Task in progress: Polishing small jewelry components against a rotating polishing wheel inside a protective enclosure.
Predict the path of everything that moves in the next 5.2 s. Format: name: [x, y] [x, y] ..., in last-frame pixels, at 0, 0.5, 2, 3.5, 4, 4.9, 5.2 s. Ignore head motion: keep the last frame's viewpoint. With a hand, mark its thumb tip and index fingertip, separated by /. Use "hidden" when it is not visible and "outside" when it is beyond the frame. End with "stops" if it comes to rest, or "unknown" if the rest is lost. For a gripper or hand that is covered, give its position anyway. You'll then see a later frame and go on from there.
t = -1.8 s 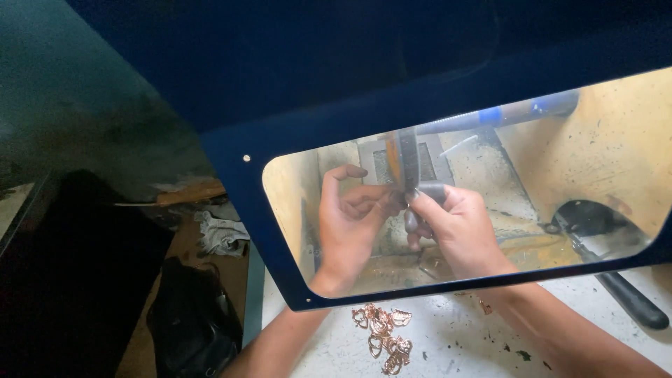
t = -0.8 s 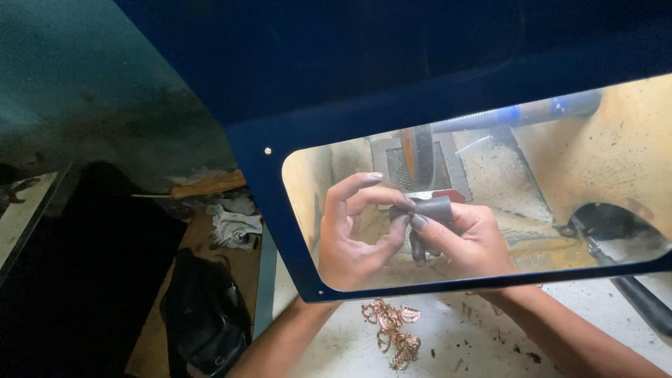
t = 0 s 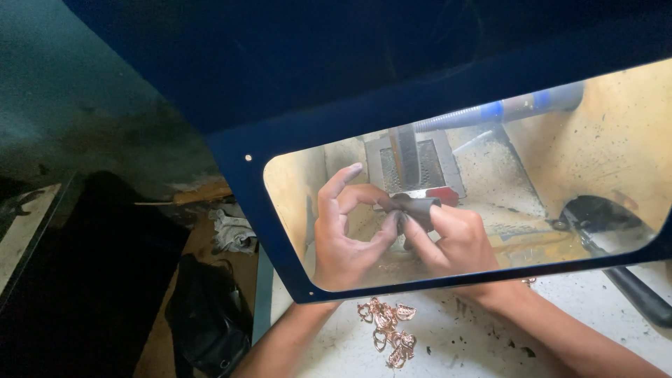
rose-gold filigree jewelry piece: [400, 211] [407, 195] [403, 206] [403, 209] [407, 212] [407, 214] [404, 218]
left hand: [396, 213]/[358, 163] [400, 200]/[367, 156] [403, 216]/[361, 180] [400, 221]/[369, 198] [397, 227]/[378, 205] [401, 228]/[384, 207] [395, 223]/[407, 201]
right hand: [401, 216]/[411, 236] [407, 189]/[412, 216] [404, 203]/[419, 241] [402, 212]/[404, 240] [409, 219]/[402, 240] [410, 219]/[411, 246] [410, 218]/[407, 238]

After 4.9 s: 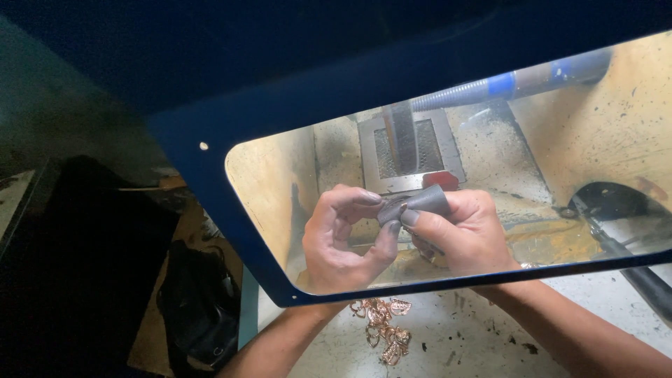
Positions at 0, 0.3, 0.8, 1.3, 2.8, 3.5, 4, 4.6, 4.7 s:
rose-gold filigree jewelry piece: [402, 208] [399, 212] [394, 210] [396, 214] [400, 183] [400, 197] [403, 184] [394, 196] [393, 200]
left hand: [395, 225]/[375, 201] [388, 220]/[402, 195] [384, 209]/[386, 202] [394, 207]/[396, 215] [392, 188]/[383, 184] [401, 217]/[389, 227] [393, 189]/[387, 179] [394, 217]/[382, 186] [390, 213]/[389, 198]
right hand: [406, 212]/[406, 242] [406, 211]/[402, 233] [398, 205]/[397, 227] [380, 220]/[369, 208] [403, 177]/[390, 177] [410, 206]/[400, 221] [395, 174]/[385, 184] [401, 203]/[398, 213] [399, 207]/[396, 209]

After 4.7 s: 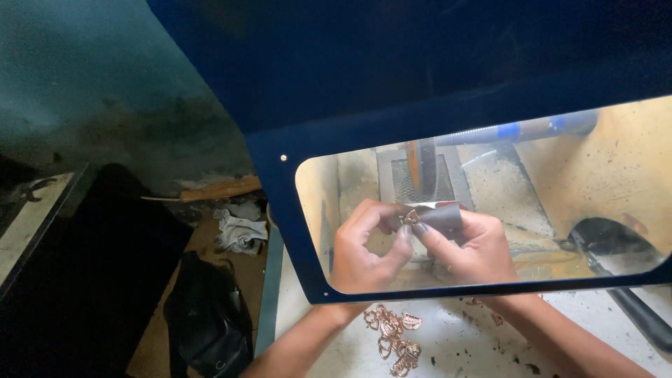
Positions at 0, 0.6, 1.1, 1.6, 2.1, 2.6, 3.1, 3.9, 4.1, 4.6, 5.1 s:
rose-gold filigree jewelry piece: [411, 218] [414, 210] [411, 205] [410, 201] [408, 197] [406, 202] [411, 200] [409, 199] [412, 208] [411, 221] [411, 224]
left hand: [409, 228]/[408, 215] [413, 204]/[415, 204] [410, 193]/[413, 186] [406, 193]/[413, 187] [403, 190]/[410, 186] [405, 211]/[397, 184] [411, 202]/[403, 187] [406, 193]/[403, 181] [407, 212]/[400, 197] [406, 225]/[401, 209] [404, 227]/[403, 211]
right hand: [415, 226]/[411, 227] [413, 226]/[411, 228] [410, 198]/[415, 218] [408, 198]/[414, 215] [407, 194]/[420, 220] [404, 219]/[411, 235] [415, 205]/[419, 227] [406, 195]/[411, 214] [410, 222]/[411, 240] [416, 236]/[416, 255] [425, 239]/[416, 248]

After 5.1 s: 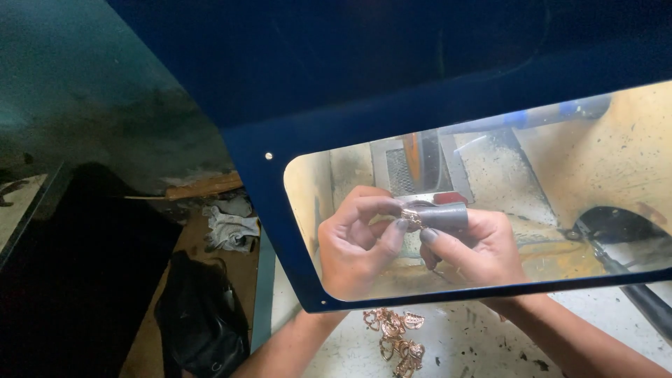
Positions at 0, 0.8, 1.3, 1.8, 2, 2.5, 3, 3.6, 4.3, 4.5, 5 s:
rose-gold filigree jewelry piece: [412, 218] [418, 210] [410, 207] [410, 205] [414, 199] [416, 194] [416, 194] [419, 193] [496, 304] stops
left hand: [405, 223]/[402, 205] [413, 215]/[411, 196] [406, 213]/[405, 201] [406, 209]/[397, 186] [407, 200]/[396, 182] [411, 183]/[384, 184] [411, 186]/[389, 190] [412, 188]/[391, 194] [476, 285]/[477, 288] [473, 280]/[479, 281] [413, 282]/[417, 278]
right hand: [426, 233]/[417, 244] [427, 229]/[414, 239] [416, 205]/[412, 191] [419, 206]/[424, 191] [412, 206]/[409, 202] [427, 192]/[422, 197] [427, 192]/[424, 198] [428, 193]/[425, 195] [472, 177]/[466, 176] [475, 175]/[470, 181] [455, 216]/[456, 210]

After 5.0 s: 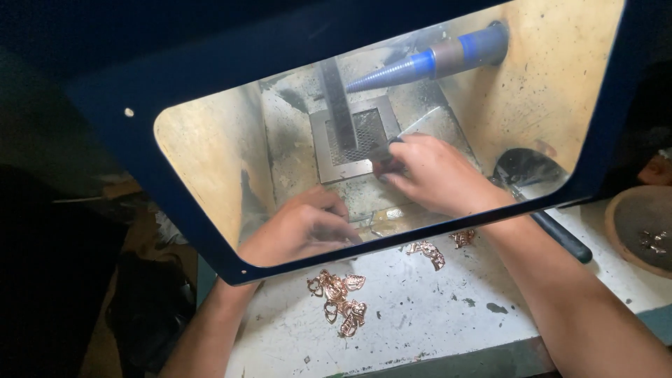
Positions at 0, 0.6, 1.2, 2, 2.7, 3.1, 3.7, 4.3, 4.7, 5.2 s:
red polishing compound block: [384, 166] [380, 163] [356, 163] [353, 165] [382, 172] hidden hidden hidden hidden hidden
left hand: [352, 247]/[356, 242] [362, 246]/[366, 236] [347, 206]/[344, 193] [344, 198]/[344, 185] [342, 195]/[344, 181] [338, 186]/[338, 170] [342, 172]/[343, 163] [340, 174]/[335, 161] [342, 174]/[329, 163] [344, 175]/[330, 165]
right hand: [393, 178]/[394, 172] [393, 174]/[383, 175] [352, 175]/[365, 120] [338, 179]/[362, 134] [384, 185]/[390, 174] [359, 179]/[368, 165] [335, 186]/[359, 125] [332, 161]/[380, 132] [331, 160]/[380, 141] [340, 160]/[389, 129]

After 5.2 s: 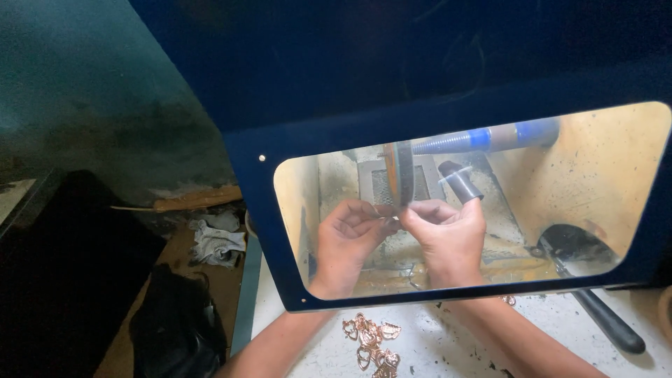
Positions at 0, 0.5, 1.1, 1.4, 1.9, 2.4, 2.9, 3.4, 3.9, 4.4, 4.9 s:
rose-gold leaf-shaped jewelry piece: [388, 331] [388, 331] [388, 331] [388, 331] [386, 329] [400, 248] [399, 225] [401, 213] [399, 210] [392, 207] [390, 210]
left hand: [393, 223]/[379, 212] [399, 226]/[384, 214] [381, 215]/[371, 208] [361, 214]/[360, 203] [357, 217]/[361, 206] [366, 218]/[370, 206] [397, 233]/[389, 210] [402, 215]/[395, 204] [403, 205]/[396, 193] [396, 205]/[390, 192] [391, 216]/[380, 195]
right hand: [390, 209]/[437, 187] [396, 206]/[444, 186] [402, 202]/[447, 186] [387, 294]/[388, 276] [391, 329]/[410, 319] [399, 253]/[404, 218] [403, 240]/[423, 186] [403, 222]/[424, 186] [404, 209]/[434, 181] [389, 207]/[424, 178] [390, 215]/[427, 180]

